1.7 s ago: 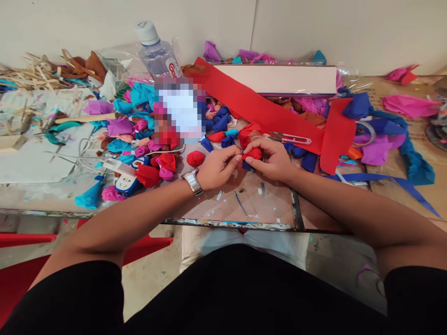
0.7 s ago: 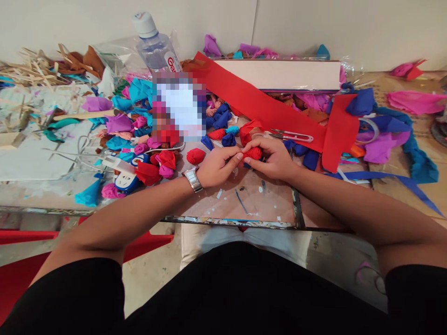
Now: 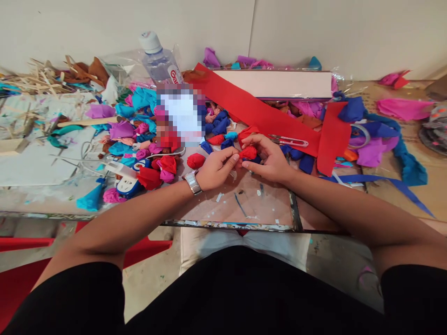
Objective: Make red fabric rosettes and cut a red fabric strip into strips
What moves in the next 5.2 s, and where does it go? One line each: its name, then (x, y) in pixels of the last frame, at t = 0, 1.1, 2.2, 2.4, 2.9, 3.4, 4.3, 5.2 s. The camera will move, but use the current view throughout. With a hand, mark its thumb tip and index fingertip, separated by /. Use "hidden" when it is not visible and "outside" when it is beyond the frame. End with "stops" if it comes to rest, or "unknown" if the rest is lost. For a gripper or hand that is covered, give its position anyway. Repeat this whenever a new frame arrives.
red fabric rosette: (249, 154) (248, 114) (164, 143) (157, 147) (168, 146) (168, 146) hidden hidden
long wide red fabric strip: (253, 109) (253, 109) (253, 109) (253, 109) (253, 109) (253, 109) (253, 109) (241, 124)
pink-handled thread snips: (291, 141) (291, 141) (291, 141) (291, 141) (291, 141) (291, 141) (287, 131) hidden
left hand: (243, 155)/(237, 166) (243, 160)/(244, 168) (251, 182)/(246, 187) (251, 182)/(249, 185) (251, 184)/(244, 187) (250, 186)/(245, 187) (249, 184)/(245, 186) (248, 169)/(250, 153)
right hand: (242, 166)/(243, 144) (238, 126)/(234, 114) (167, 136)/(155, 141) (161, 138)/(153, 143) (196, 124)/(195, 119) (280, 145)/(282, 122) (283, 134)/(287, 130) (267, 149)/(272, 138)

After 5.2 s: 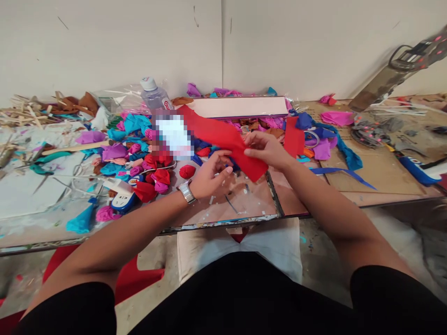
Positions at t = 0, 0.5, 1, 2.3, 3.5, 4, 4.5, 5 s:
long wide red fabric strip: (222, 136) (219, 144) (217, 150) (229, 170) (227, 170) (223, 168) (227, 167) (232, 169)
pink-handled thread snips: hidden hidden (248, 157) (251, 154) (245, 160) (241, 165) (248, 158) (271, 139)
left hand: (233, 169)/(232, 158) (231, 167)/(224, 158) (230, 164)/(218, 156) (226, 167)/(228, 163) (225, 158)/(219, 174) (226, 166)/(226, 164) (225, 159)/(219, 151) (212, 148)/(206, 142)
right hand: (244, 152)/(247, 144) (234, 170)/(235, 168) (237, 158)/(237, 162) (241, 159)/(234, 151) (239, 163)/(233, 162) (235, 168)/(230, 169) (240, 160)/(235, 159) (257, 139)/(257, 138)

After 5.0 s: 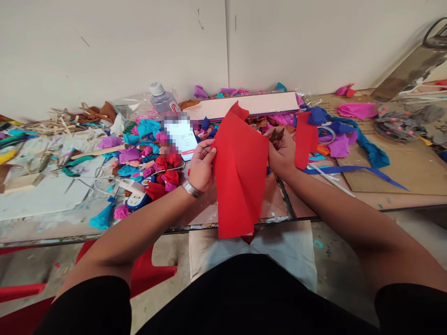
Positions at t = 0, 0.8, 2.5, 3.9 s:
long wide red fabric strip: (240, 169) (251, 163) (243, 147) (240, 146)
pink-handled thread snips: (277, 137) (278, 127) (273, 124) (270, 230)
left hand: (218, 148)/(213, 143) (231, 162)/(229, 143) (240, 174)/(239, 153) (237, 175)/(238, 162)
right hand: (264, 138)/(264, 137) (265, 132)/(266, 121) (272, 113)/(263, 117) (268, 216)/(253, 216)

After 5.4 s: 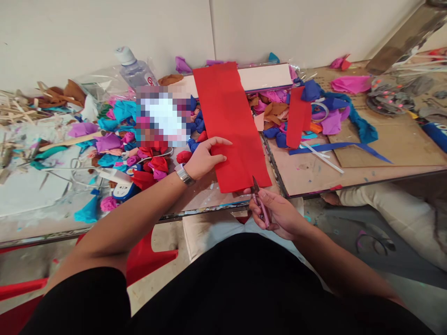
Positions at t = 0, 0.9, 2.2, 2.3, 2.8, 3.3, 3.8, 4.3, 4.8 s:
left hand: (227, 159)/(231, 146) (226, 159)/(230, 146) (233, 152)/(234, 151) (234, 153)/(236, 152) (240, 167)/(242, 164) (237, 166)/(240, 163) (235, 162)/(239, 157) stops

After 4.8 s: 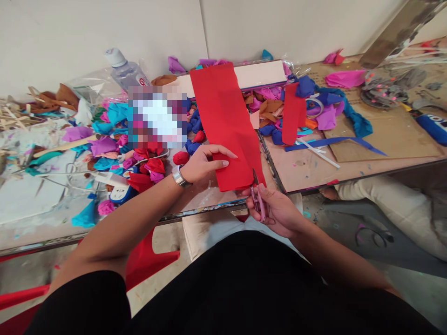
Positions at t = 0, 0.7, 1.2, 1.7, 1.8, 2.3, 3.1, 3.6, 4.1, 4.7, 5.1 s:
right hand: (257, 184)/(245, 194) (257, 196)/(244, 197) (260, 196)/(248, 199) (263, 194)/(250, 199) (262, 194)/(249, 198) (260, 193)/(250, 197) (257, 193)/(250, 198) (256, 194)/(251, 199) (257, 193)/(248, 196) (254, 191)/(249, 197) (256, 189)/(256, 201)

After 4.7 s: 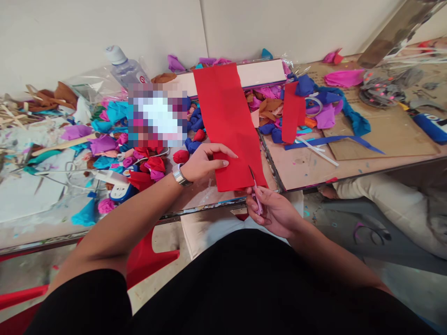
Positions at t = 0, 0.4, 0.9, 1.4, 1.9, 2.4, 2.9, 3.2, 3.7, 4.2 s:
long wide red fabric strip: (228, 128) (229, 129) (230, 130) (230, 130) (232, 131) (231, 131) (230, 129) (229, 129) (234, 133) (235, 134)
pink-handled thread snips: (256, 191) (256, 188) (256, 187) (255, 184) (255, 184) (254, 182) (255, 180) (254, 180) (249, 187) (249, 184)
right hand: (254, 189)/(249, 194) (256, 186)/(256, 198) (255, 185)/(257, 197) (255, 182)/(258, 197) (256, 183)/(257, 197) (255, 182)/(255, 195) (254, 181)/(255, 191) (254, 181)/(254, 192) (249, 186)/(249, 196) (250, 183)/(250, 195)

